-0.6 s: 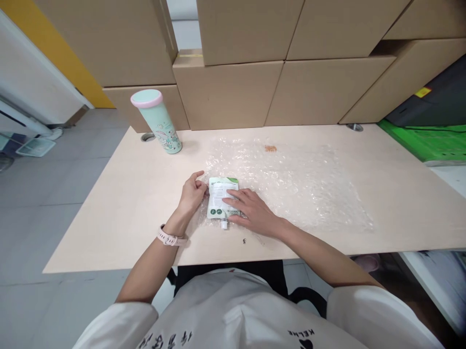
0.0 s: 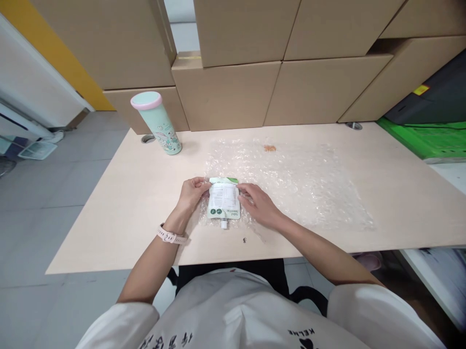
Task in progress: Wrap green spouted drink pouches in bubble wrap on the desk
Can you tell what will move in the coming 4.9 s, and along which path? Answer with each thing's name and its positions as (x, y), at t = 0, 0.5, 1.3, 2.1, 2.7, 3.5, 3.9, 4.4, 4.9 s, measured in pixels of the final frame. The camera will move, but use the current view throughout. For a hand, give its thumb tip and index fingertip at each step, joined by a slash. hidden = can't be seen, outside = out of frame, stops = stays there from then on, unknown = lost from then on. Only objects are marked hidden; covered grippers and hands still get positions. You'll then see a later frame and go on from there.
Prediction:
green and white spouted drink pouch: (224, 199) (225, 199) (226, 200) (232, 200) (233, 193) (238, 200) (253, 205) (265, 197) (263, 196)
clear bubble wrap sheet: (284, 184) (285, 185) (285, 185) (291, 185) (291, 184) (296, 183) (302, 184) (294, 174) (288, 172)
left hand: (215, 184)/(210, 182) (215, 183)/(209, 186) (216, 184)/(211, 187) (227, 190)/(229, 189) (222, 189)/(224, 187) (231, 194)/(228, 184) (236, 205)/(243, 183) (261, 244)/(278, 217) (259, 236)/(269, 223)
right hand: (239, 197)/(234, 188) (242, 190)/(241, 187) (239, 193)/(239, 185) (245, 191)/(239, 189) (219, 221)/(221, 220) (229, 208)/(238, 216) (249, 193)/(258, 207) (278, 191)/(291, 202) (265, 188)/(276, 194)

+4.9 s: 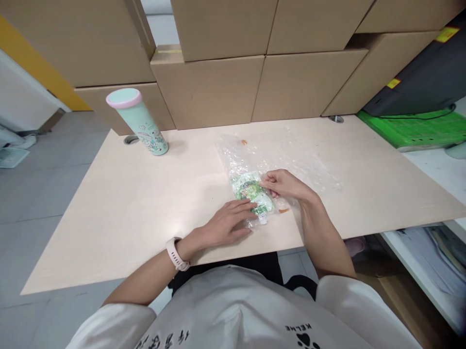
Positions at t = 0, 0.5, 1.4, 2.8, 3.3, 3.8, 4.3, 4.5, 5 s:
green and white spouted drink pouch: (253, 193) (235, 196) (225, 192) (250, 192) (231, 202) (222, 198) (231, 204) stops
clear bubble wrap sheet: (277, 168) (267, 174) (258, 172) (252, 175) (231, 179) (231, 180) (231, 175) stops
left hand: (251, 232)/(260, 219) (219, 194)/(210, 178) (220, 193)/(216, 180) (244, 214)/(249, 202) (232, 196)/(225, 182) (223, 193)/(213, 183) (213, 178)/(229, 184) (215, 179)/(228, 183) (228, 187)/(227, 185)
right hand: (255, 185)/(266, 190) (240, 179)/(249, 186) (239, 188)/(235, 186) (248, 177)/(250, 174) (241, 180)/(241, 179) (255, 182)/(271, 190) (233, 210)/(231, 216) (233, 217)/(235, 220) (230, 227)/(234, 229)

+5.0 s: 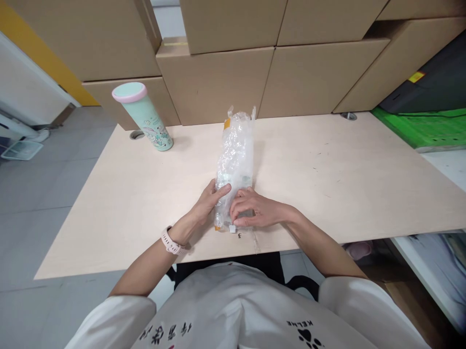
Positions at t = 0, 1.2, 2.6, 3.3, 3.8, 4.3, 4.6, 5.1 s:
green and white spouted drink pouch: (234, 201) (238, 210) (239, 203) (236, 208) (241, 195) (231, 187) stops
clear bubble wrap sheet: (235, 173) (240, 176) (229, 173) (233, 210) (239, 197) (228, 187) stops
left hand: (231, 185)/(231, 183) (241, 201)/(233, 185) (206, 185)/(214, 163) (224, 203)/(224, 180) (231, 216)/(230, 175) (221, 187)/(218, 180) (226, 189)/(213, 161) (218, 201)/(236, 180)
right hand: (232, 225)/(236, 227) (235, 194)/(235, 196) (235, 200)/(231, 194) (241, 221)/(239, 213) (240, 196)/(242, 196) (260, 169)/(250, 156) (236, 186)/(249, 159) (237, 191)/(229, 171)

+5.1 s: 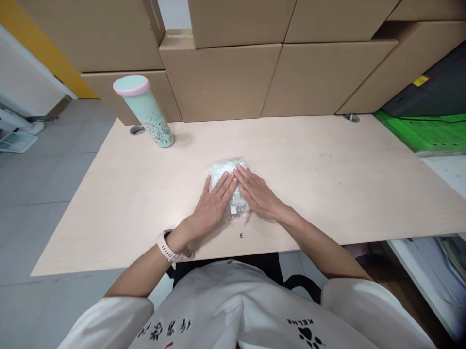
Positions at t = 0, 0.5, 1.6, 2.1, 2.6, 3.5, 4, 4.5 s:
green and white spouted drink pouch: (231, 187) (231, 184) (238, 183) (236, 185) (228, 194) (234, 195) (227, 199) (232, 193)
clear bubble wrap sheet: (231, 186) (233, 185) (239, 185) (206, 151) (254, 165) (255, 163) (271, 152) (275, 165)
left hand: (219, 200)/(239, 179) (214, 185)/(217, 166) (214, 185)/(213, 173) (226, 186)/(226, 177) (218, 183)/(208, 164) (222, 198)/(244, 186) (208, 192)/(222, 188) (217, 190)/(216, 176)
right hand: (239, 190)/(231, 170) (259, 168)/(255, 163) (253, 175)/(258, 179) (249, 194)/(254, 197) (290, 163)/(263, 161) (293, 166)/(282, 173) (340, 153)/(334, 160) (367, 160)/(349, 135)

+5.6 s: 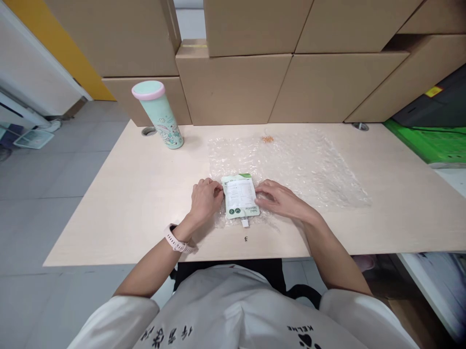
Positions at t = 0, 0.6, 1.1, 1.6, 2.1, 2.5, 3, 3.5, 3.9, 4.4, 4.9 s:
green and white spouted drink pouch: (240, 196) (239, 195) (239, 193) (236, 194) (245, 196) (267, 197) (263, 184) (267, 188) (256, 186) (264, 182) (265, 188)
clear bubble wrap sheet: (285, 173) (286, 172) (287, 173) (287, 175) (299, 175) (306, 176) (303, 172) (308, 172) (302, 178) (279, 175) (276, 171)
left hand: (219, 191)/(222, 192) (220, 190)/(222, 192) (219, 190)/(221, 187) (213, 189)/(212, 174) (236, 193)/(239, 175) (266, 201)/(278, 189) (277, 196)/(280, 182) (268, 195)/(276, 184) (255, 194)/(244, 173) (271, 214)/(281, 198) (264, 205)/(270, 191)
right hand: (255, 201)/(252, 196) (251, 214)/(245, 182) (249, 210)/(244, 187) (248, 207)/(245, 193) (251, 206)/(246, 196) (263, 203)/(256, 199) (300, 174)/(291, 175) (274, 176)/(267, 173) (266, 184)/(257, 175) (277, 190)/(275, 193) (276, 182)/(275, 177)

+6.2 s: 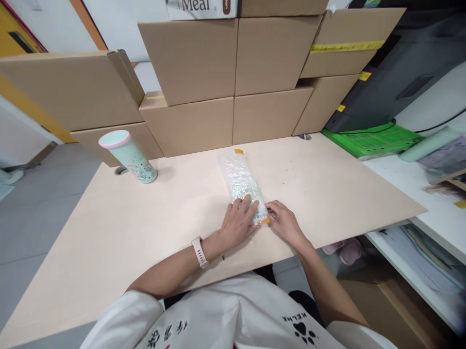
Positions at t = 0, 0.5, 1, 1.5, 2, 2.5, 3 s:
green and white spouted drink pouch: (249, 205) (247, 201) (244, 211) (243, 211) (236, 227) (233, 214) (225, 200)
clear bubble wrap sheet: (243, 186) (244, 184) (242, 194) (241, 193) (228, 204) (233, 219) (226, 204)
left hand: (256, 225)/(257, 203) (259, 228)/(258, 207) (257, 239)/(253, 218) (249, 232)/(253, 219) (207, 199)/(232, 182) (216, 212)/(228, 188) (225, 197)/(225, 187)
right hand: (270, 214)/(262, 211) (263, 218)/(261, 212) (266, 203)/(265, 198) (248, 210)/(258, 212) (243, 222)/(239, 206) (241, 214)/(246, 200) (229, 197)/(239, 172)

